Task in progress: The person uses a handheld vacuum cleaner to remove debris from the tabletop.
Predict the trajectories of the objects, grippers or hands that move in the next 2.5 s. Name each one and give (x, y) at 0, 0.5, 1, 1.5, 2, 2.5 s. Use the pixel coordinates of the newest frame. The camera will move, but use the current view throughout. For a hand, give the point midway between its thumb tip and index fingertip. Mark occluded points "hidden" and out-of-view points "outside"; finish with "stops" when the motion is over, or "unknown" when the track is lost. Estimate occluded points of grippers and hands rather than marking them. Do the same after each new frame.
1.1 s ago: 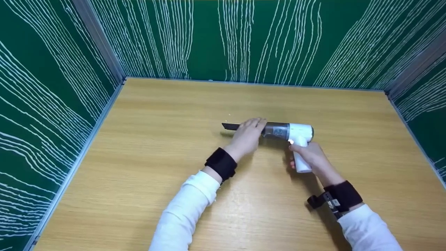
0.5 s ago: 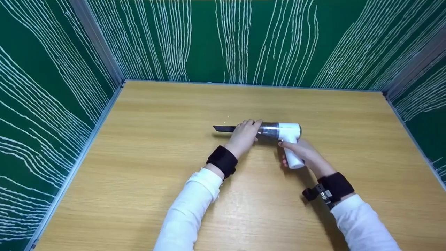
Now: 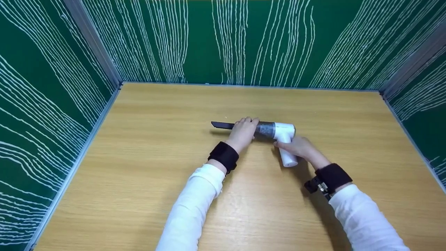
left hand: (266, 127) (265, 128) (266, 125) (260, 119) (249, 139) unknown
right hand: (290, 144) (292, 144) (296, 140) (290, 119) (278, 137) unknown

